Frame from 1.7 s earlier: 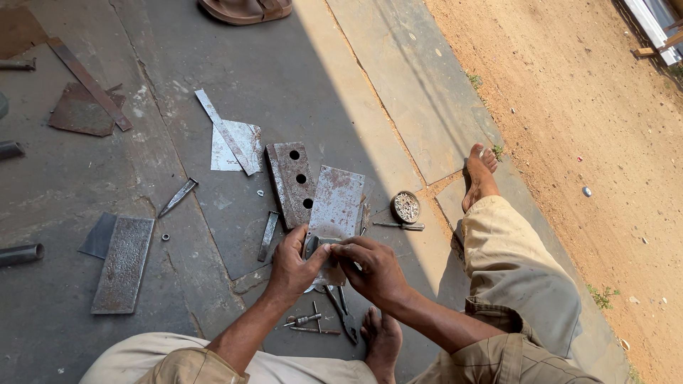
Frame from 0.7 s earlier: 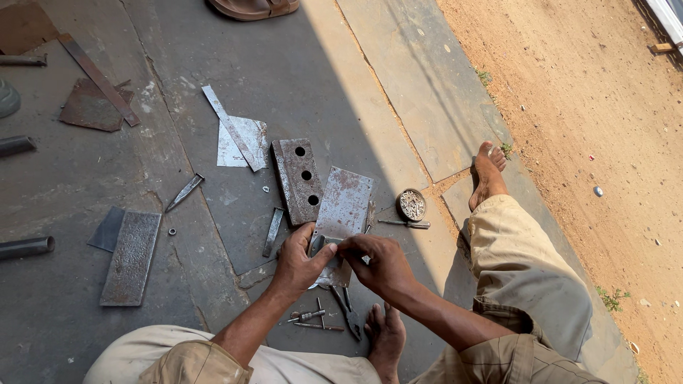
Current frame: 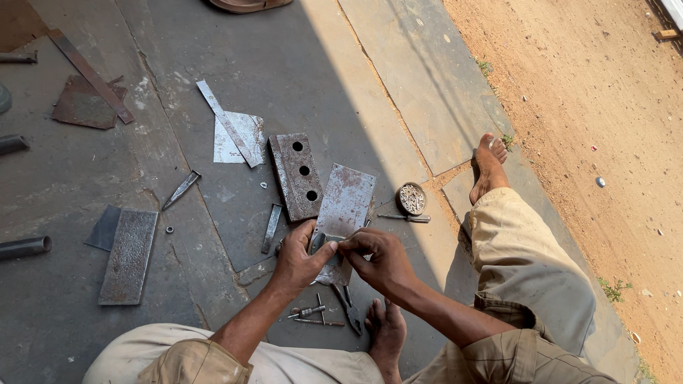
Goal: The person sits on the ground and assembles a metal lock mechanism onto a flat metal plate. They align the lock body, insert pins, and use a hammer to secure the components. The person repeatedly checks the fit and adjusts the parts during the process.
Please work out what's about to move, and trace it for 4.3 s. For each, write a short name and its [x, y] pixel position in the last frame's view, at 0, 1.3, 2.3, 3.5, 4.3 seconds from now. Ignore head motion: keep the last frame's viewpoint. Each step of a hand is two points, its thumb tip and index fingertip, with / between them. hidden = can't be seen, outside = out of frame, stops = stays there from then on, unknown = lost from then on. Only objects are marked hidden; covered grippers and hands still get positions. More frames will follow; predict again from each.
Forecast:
rectangular drilled metal plate: [341, 220] [343, 222] [343, 223] [342, 223] [306, 185]
small square lock body: [324, 243] [326, 245] [327, 246] [326, 245] [297, 216]
left hand: [335, 243]/[334, 229] [336, 246]/[334, 231] [335, 247]/[334, 231] [333, 246]/[335, 232] [301, 211]/[297, 201]
right hand: [347, 253]/[340, 246] [347, 256]/[338, 249] [346, 257]/[340, 253] [345, 268]/[338, 261] [367, 228]/[365, 219]

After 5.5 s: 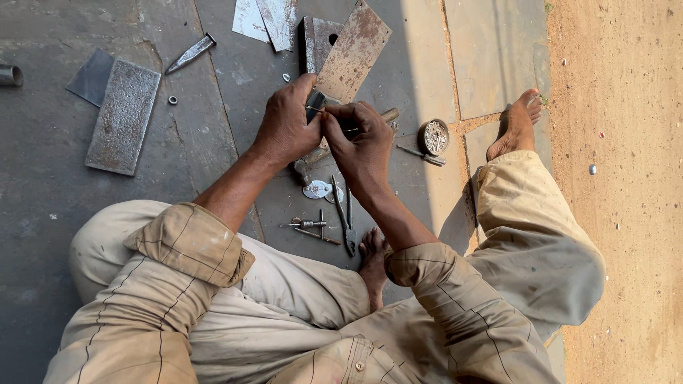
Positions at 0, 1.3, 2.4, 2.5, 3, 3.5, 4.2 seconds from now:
rectangular drilled metal plate: [344, 69] [340, 74] [312, 18] [307, 17] [303, 20] [300, 33] [304, 32]
small square lock body: [319, 107] [316, 108] [294, 68] [289, 68] [282, 73] [286, 76] [289, 81]
thin metal pin: [319, 110] [318, 106] [321, 78] [319, 72] [317, 75] [315, 80] hidden
left hand: [325, 107]/[315, 84] [323, 112]/[308, 97] [290, 72]/[291, 57] [289, 67]/[285, 57] [289, 67]/[288, 49] [295, 68]/[288, 44] [298, 74]/[289, 55]
right hand: [327, 114]/[327, 110] [325, 110]/[327, 108] [341, 83]/[344, 70] [342, 75]/[345, 64] [331, 85]/[332, 75] [325, 89]/[326, 82] [324, 100]/[323, 86]

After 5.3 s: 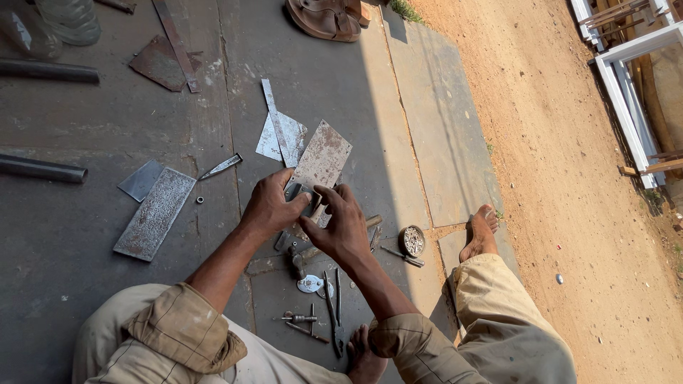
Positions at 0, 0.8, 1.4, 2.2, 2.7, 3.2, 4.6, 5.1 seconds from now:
rectangular drilled metal plate: [317, 176] [272, 129] [310, 146] [378, 304] [375, 295] [393, 290] [348, 260] [321, 225]
small square lock body: [304, 198] [270, 257] [244, 280] stops
pointed steel punch: [221, 166] [221, 166] [221, 166] [221, 166] [211, 170] [203, 173] [283, 171] [305, 202]
left hand: [307, 196]/[301, 182] [218, 127]/[232, 156] [251, 153]/[284, 168] [293, 196]/[301, 207] unknown
right hand: [302, 221]/[317, 187] [261, 269]/[282, 251] [358, 271]/[360, 240] [417, 302]/[407, 312] [413, 311]/[399, 309] [421, 306]/[409, 300] [374, 271]/[372, 281] [349, 245]/[339, 257]

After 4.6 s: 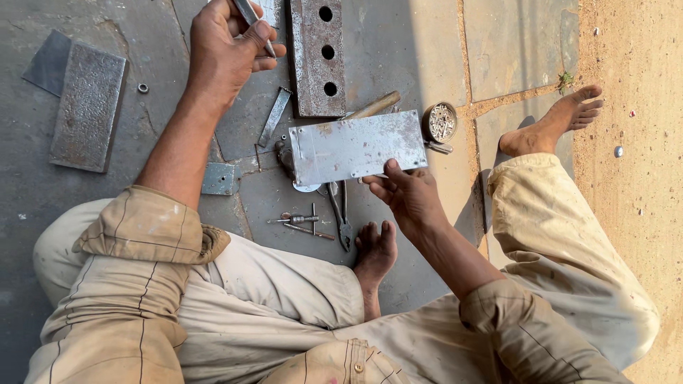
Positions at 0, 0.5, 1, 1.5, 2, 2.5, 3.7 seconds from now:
rectangular drilled metal plate: [357, 147] [321, 102] [330, 104] [342, 67] [331, 79] [335, 87] [349, 81]
ball-peen hammer: [357, 114] [357, 114] [332, 137] [334, 154] [483, 216] [405, 263] [381, 266]
pointed steel punch: [253, 21] [293, 70] [271, 51] [247, 31] [251, 44] hidden [289, 114]
left hand: [268, 21]/[260, 14] [306, 59]/[304, 68] [271, 69]/[261, 67] [286, 35]/[266, 40] [281, 55]/[265, 47] [249, 65]/[242, 68] [302, 104]/[297, 112]
right hand: [391, 160]/[388, 172] [362, 126]/[350, 141] [301, 161]/[294, 140] [326, 199]/[321, 189] [476, 197]/[444, 194] [394, 254]/[377, 259] [363, 252]/[346, 253]

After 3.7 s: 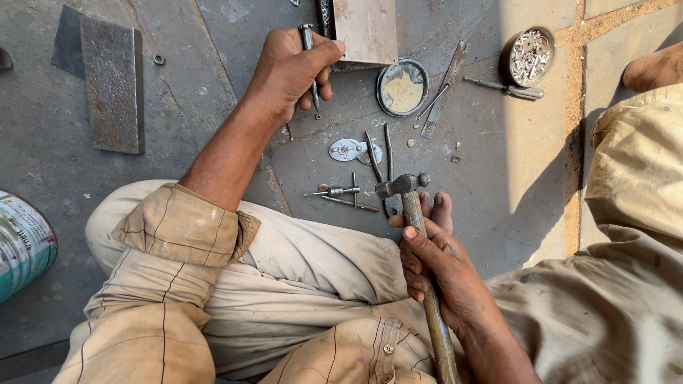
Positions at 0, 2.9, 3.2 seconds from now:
rectangular drilled metal plate: [365, 21] [327, 35] [327, 35]
ball-peen hammer: [423, 261] [450, 177] [538, 154]
pointed steel punch: [311, 68] [340, 8] [355, 5]
left hand: [337, 48]/[333, 59] [360, 13]/[349, 6] [368, 17]/[353, 1]
right hand: [411, 228]/[392, 225] [443, 209]/[445, 184] [443, 168]/[464, 125]

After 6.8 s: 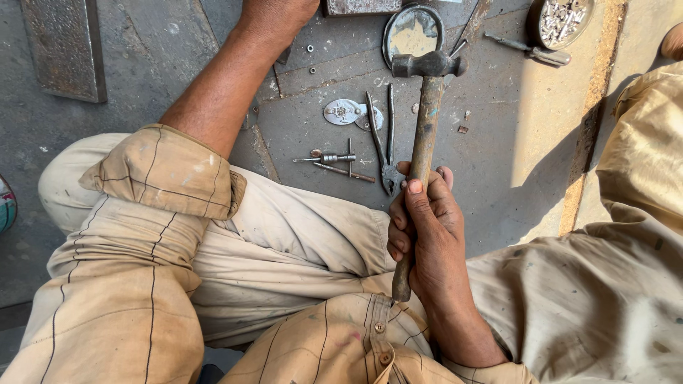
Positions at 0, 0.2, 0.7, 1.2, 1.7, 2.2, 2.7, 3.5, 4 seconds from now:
ball-peen hammer: [423, 155] [429, 147] [410, 48] [369, 190] [436, 160] [445, 120] outside outside outside
flat steel chisel: [285, 53] [285, 53] [285, 53] [285, 53] [285, 53] [285, 53] [203, 14] hidden outside
right hand: [417, 181]/[399, 172] [416, 177]/[407, 161] [410, 115]/[437, 83] [371, 201]/[354, 198] [427, 180]/[407, 174] [413, 145]/[413, 154] outside outside outside

